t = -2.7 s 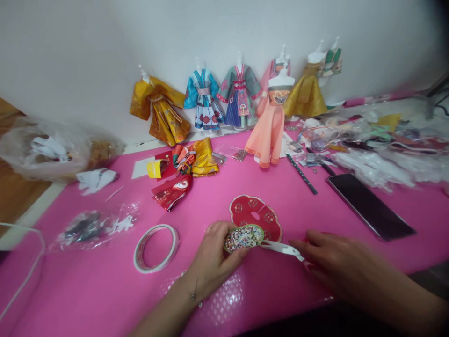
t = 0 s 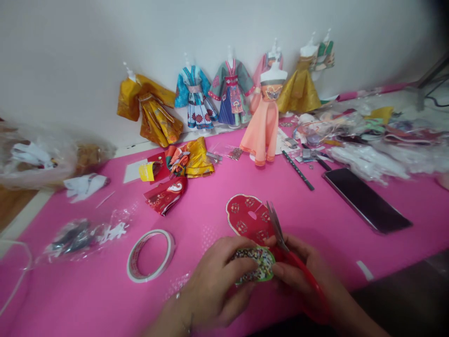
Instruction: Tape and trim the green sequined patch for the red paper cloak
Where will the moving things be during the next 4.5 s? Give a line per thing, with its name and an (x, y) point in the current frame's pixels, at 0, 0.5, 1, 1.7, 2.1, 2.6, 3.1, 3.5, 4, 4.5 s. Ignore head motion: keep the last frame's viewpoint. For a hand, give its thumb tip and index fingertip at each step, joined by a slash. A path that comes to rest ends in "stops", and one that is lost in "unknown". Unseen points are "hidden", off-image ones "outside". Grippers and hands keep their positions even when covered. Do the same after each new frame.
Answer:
left hand: (247, 282)/(263, 269) (245, 284)/(267, 272) (243, 286)/(265, 275) (243, 286)/(264, 272) (250, 284)/(266, 274) (244, 283)/(267, 275) (246, 282)/(271, 277) (244, 285)/(264, 286) (244, 282)/(269, 281) (245, 282)/(273, 280)

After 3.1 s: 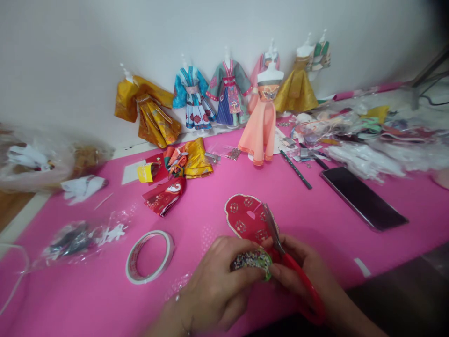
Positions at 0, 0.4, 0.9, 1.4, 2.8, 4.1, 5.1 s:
green sequined oval patch: (251, 262) (251, 263) (251, 262) (251, 261) (237, 248) stops
red-handled scissors: (281, 249) (280, 250) (280, 249) (280, 249) (299, 260) (299, 259) (303, 259)
left hand: (245, 281)/(270, 276) (243, 284)/(263, 285) (243, 282)/(268, 280) (244, 281)/(272, 279) (240, 253)/(237, 240) (243, 254)/(237, 241) (243, 256)/(238, 241)
right hand: (263, 268)/(263, 251) (263, 269)/(263, 251) (264, 267)/(262, 250) (263, 269)/(262, 251) (314, 267)/(290, 262) (316, 260)/(286, 256) (320, 256)/(288, 253)

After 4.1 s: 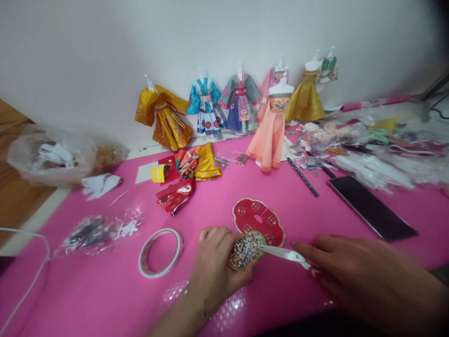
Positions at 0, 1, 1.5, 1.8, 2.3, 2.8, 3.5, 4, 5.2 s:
green sequined oval patch: (247, 250) (248, 251) (246, 249) (230, 232) (239, 237) (240, 239) (241, 240) (242, 240) (253, 261)
red-handled scissors: (306, 263) (310, 264) (309, 261) (304, 261) (298, 261) (297, 260) (296, 260) (295, 259) (289, 242)
left hand: (251, 254)/(246, 241) (251, 256)/(246, 242) (248, 253)/(244, 240) (234, 235)/(229, 226) (240, 242)/(237, 232) (242, 244)/(239, 233) (243, 247)/(241, 234) (244, 247)/(241, 235) (259, 270)/(254, 251)

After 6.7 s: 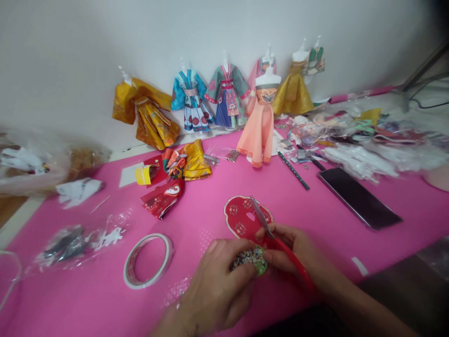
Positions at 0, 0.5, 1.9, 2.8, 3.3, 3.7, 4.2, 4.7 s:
green sequined oval patch: (248, 260) (249, 260) (240, 252) (240, 252) (239, 249) (232, 242) (236, 243) (236, 243)
red-handled scissors: (272, 235) (271, 235) (297, 258) (295, 257) (298, 256) (301, 261) (292, 259) (291, 259)
left hand: (243, 277)/(263, 271) (244, 278)/(264, 268) (244, 257)/(240, 241) (245, 257)/(240, 241) (242, 254)/(238, 240) (234, 247)/(232, 234) (238, 248)/(236, 236) (240, 249)/(236, 237)
right hand: (259, 258)/(257, 239) (258, 263)/(256, 240) (316, 263)/(287, 257) (312, 257)/(285, 254) (313, 257)/(289, 252) (317, 265)/(299, 266) (306, 263)/(289, 260) (305, 263)/(285, 258)

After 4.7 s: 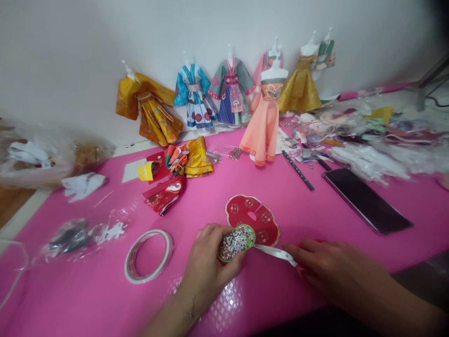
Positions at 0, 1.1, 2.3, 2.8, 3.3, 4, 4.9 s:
green sequined oval patch: (236, 242) (230, 237) (247, 254) stops
red-handled scissors: (292, 260) (297, 252) (278, 232) (273, 233) (271, 235) stops
left hand: (240, 248)/(237, 236) (233, 242)/(230, 231) (248, 263)/(248, 235) (239, 274)/(267, 263) (239, 277)/(264, 265) stops
right hand: (306, 264)/(286, 258) (309, 259)/(288, 251) (260, 252)/(262, 233) (258, 256)/(252, 235) (257, 259)/(249, 237) (255, 261)/(250, 241) (256, 264)/(250, 240)

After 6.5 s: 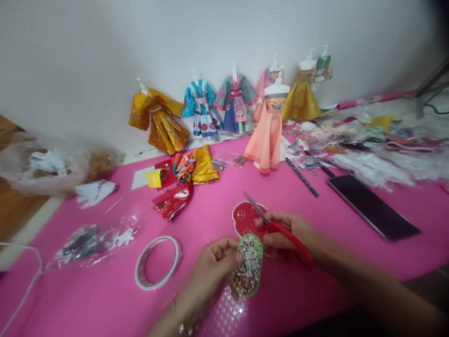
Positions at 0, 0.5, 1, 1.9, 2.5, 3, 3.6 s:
green sequined oval patch: (248, 265) (246, 251) (259, 266) (259, 257) (259, 266) (259, 268) (285, 287)
red-handled scissors: (268, 222) (272, 238) (278, 242) (284, 237) (285, 246) (286, 253) (299, 251)
left hand: (250, 255)/(246, 257) (247, 250)/(242, 250) (248, 253)/(250, 232) (251, 253)/(241, 234) (252, 269)/(252, 240) (250, 269)/(253, 245) (278, 311)/(273, 256)
right hand: (260, 244)/(258, 230) (256, 260)/(255, 245) (271, 273)/(259, 252) (274, 268)/(265, 242) unknown

